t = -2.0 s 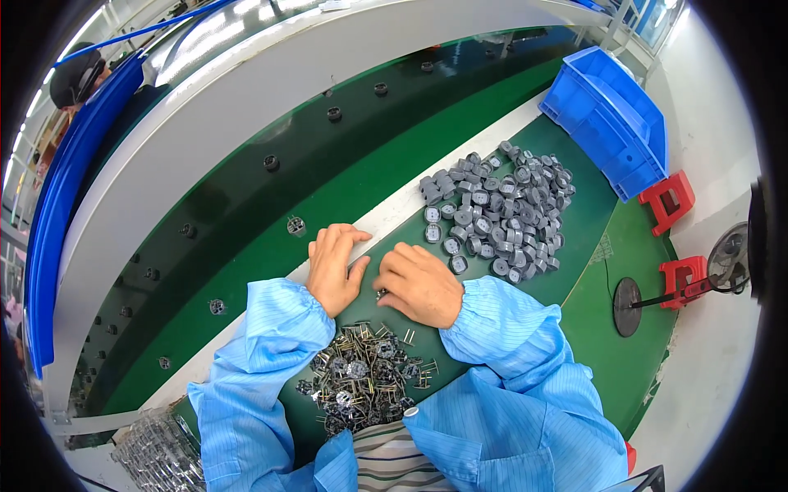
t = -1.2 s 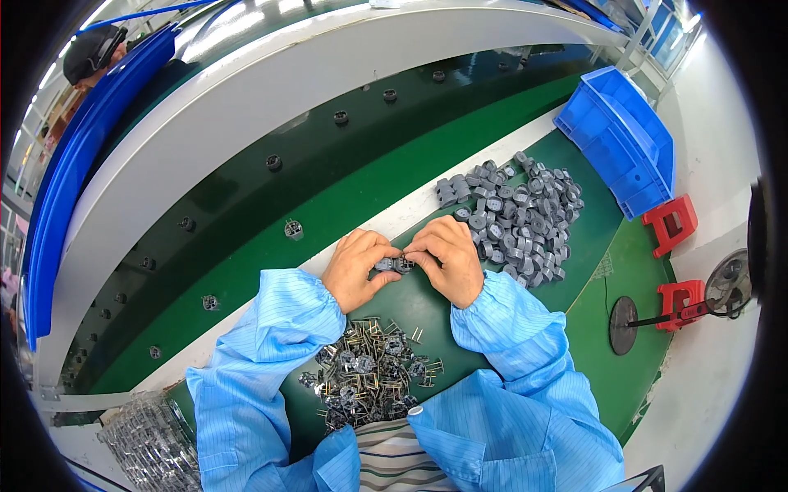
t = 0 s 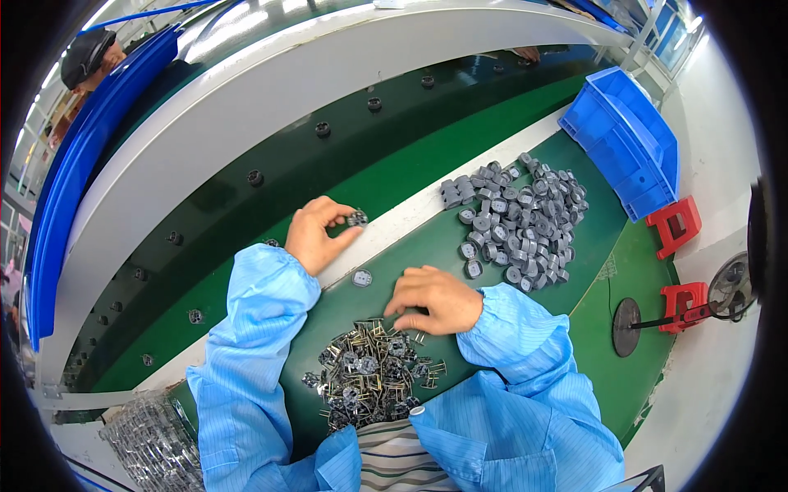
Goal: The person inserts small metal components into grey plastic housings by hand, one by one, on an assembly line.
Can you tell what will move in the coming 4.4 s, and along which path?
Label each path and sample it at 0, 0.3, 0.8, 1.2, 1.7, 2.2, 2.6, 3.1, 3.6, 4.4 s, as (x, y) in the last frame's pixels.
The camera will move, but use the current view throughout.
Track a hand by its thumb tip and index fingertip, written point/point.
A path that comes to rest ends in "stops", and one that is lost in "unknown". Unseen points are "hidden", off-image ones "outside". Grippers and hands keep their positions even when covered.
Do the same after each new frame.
grey plastic housing: (357, 219) (289, 257) stops
grey plastic housing: (362, 279) (362, 279) (384, 269) (395, 275) (398, 279) (395, 278) (343, 219) (332, 232) stops
grey plastic housing: hidden hidden hidden hidden hidden hidden hidden (430, 266) (430, 266) (401, 265)
grey plastic housing: hidden hidden hidden hidden hidden hidden hidden (411, 271) (384, 265) (381, 265)
pronged metal insert: (357, 218) (289, 255) stops
pronged metal insert: hidden (397, 329) (412, 276) (417, 275) (404, 277) (395, 277) (344, 218) (333, 230) stops
left hand: (357, 234)/(355, 215) (336, 226)/(329, 208) (392, 288)/(390, 260) (398, 287)/(392, 260) (403, 294)/(393, 268) (401, 291)/(390, 270) (347, 233)/(339, 215) (399, 287)/(406, 258) (390, 281)/(392, 262) (395, 280)/(396, 254)
right hand: (398, 317)/(398, 308) (403, 330)/(397, 325) (419, 272)/(421, 266) (418, 273)/(424, 267) (411, 272)/(417, 267) (405, 274)/(412, 268) (451, 262)/(453, 257) (403, 326)/(397, 310) (393, 339)/(397, 329) (429, 269)/(431, 254)

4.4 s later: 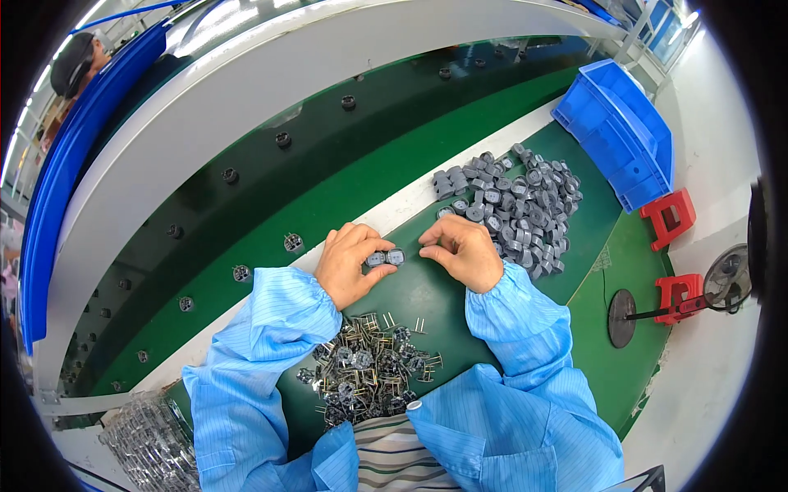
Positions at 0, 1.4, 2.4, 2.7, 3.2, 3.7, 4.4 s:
grey plastic housing: (395, 257) (391, 269) (322, 208) (328, 212) (378, 252) (386, 264) (387, 263)
grey plastic housing: (376, 258) (375, 269) (347, 282) stops
pronged metal insert: hidden hidden (405, 249) (398, 263) (397, 260) (387, 263) (387, 262)
left hand: (390, 274)/(390, 248) (397, 283)/(394, 259) (334, 218)/(324, 204) (341, 223)/(329, 209) (383, 264)/(377, 246) (393, 276)/(387, 253) (394, 278)/(383, 257)
right hand: (424, 262)/(426, 247) (402, 264)/(407, 256) (413, 268)/(417, 262) (410, 268)/(417, 260) (403, 266)/(406, 255) (398, 262)/(401, 256) (397, 259)/(403, 257)

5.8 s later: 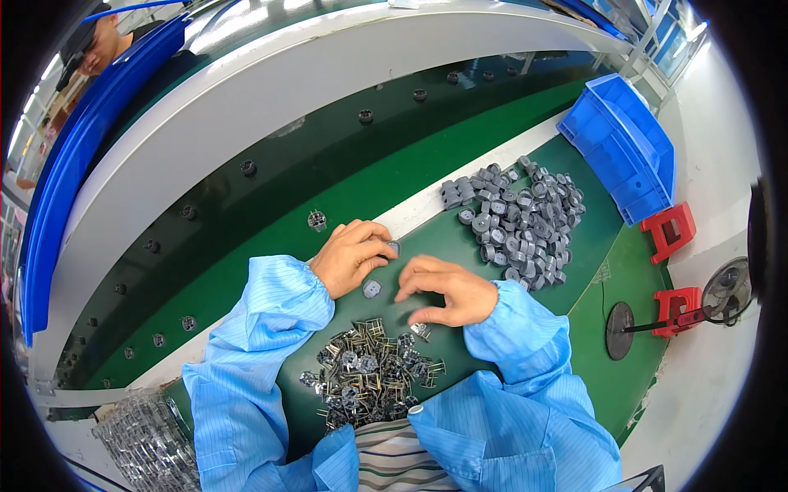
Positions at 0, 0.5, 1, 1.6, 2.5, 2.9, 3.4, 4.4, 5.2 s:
grey plastic housing: (372, 289) (372, 289) (372, 289) (372, 289) (393, 272) (392, 270) (390, 274) (390, 272) (290, 233)
grey plastic housing: (393, 247) (389, 258) (395, 270) (356, 225) (218, 291) stops
pronged metal insert: (419, 328) (412, 276) (395, 269) (357, 224) (218, 289) stops
pronged metal insert: hidden (426, 335) (426, 335) (426, 335) (419, 259) (422, 257) (412, 261) (391, 270) (289, 232)
left hand: (381, 265)/(396, 253) (389, 274)/(397, 245) (398, 285)/(392, 261) (367, 239)/(357, 221) (401, 288)/(395, 260) (400, 288)/(392, 259) (404, 290)/(404, 258) (397, 285)/(387, 263) (391, 264)/(390, 244)
right hand: (413, 318)/(399, 301) (418, 276)/(420, 269) (399, 266)/(405, 261) (440, 349)/(422, 335) (415, 270)/(419, 259) (424, 252)/(433, 252) (424, 271)/(425, 263) (400, 267)/(407, 259) (412, 300)/(401, 275)

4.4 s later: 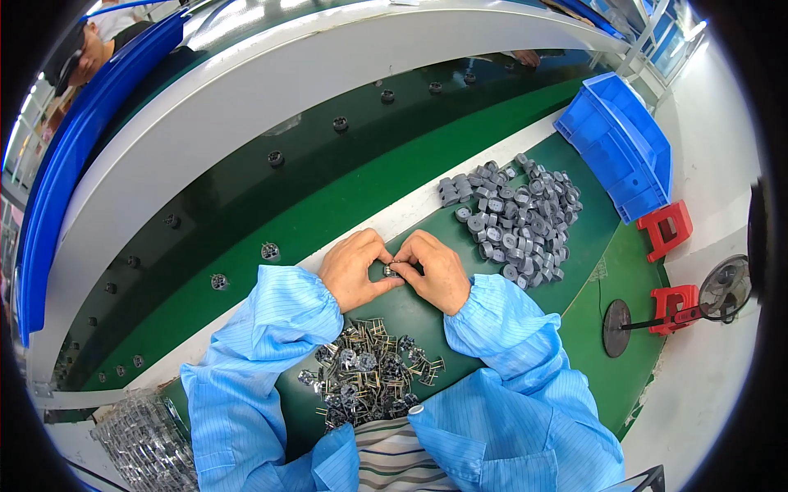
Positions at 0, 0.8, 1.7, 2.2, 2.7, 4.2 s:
grey plastic housing: (388, 269) (210, 286) stops
grey plastic housing: hidden hidden (386, 250) (385, 262) (380, 265) (392, 265)
grey plastic housing: hidden hidden (403, 242) (402, 252) (401, 261) (410, 263)
pronged metal insert: (389, 268) (210, 285) stops
left hand: (395, 283)/(385, 261) (388, 262)/(388, 242) (398, 270)/(395, 231) (387, 272)/(396, 247) (396, 275)/(396, 248) (400, 275)/(402, 252)
right hand: (398, 265)/(405, 257) (410, 298)/(399, 273) (409, 257)/(414, 228) (422, 292)/(417, 279) (424, 270)/(426, 257) outside

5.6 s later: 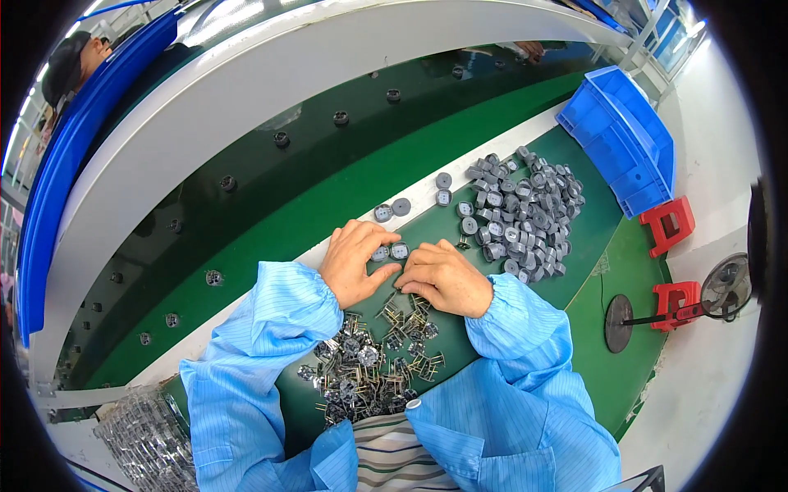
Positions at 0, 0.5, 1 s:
left hand: (391, 264)/(393, 238) (392, 269)/(395, 245) (397, 274)/(393, 255)
right hand: (409, 296)/(403, 287) (423, 276)/(416, 270) (421, 254)/(433, 253)

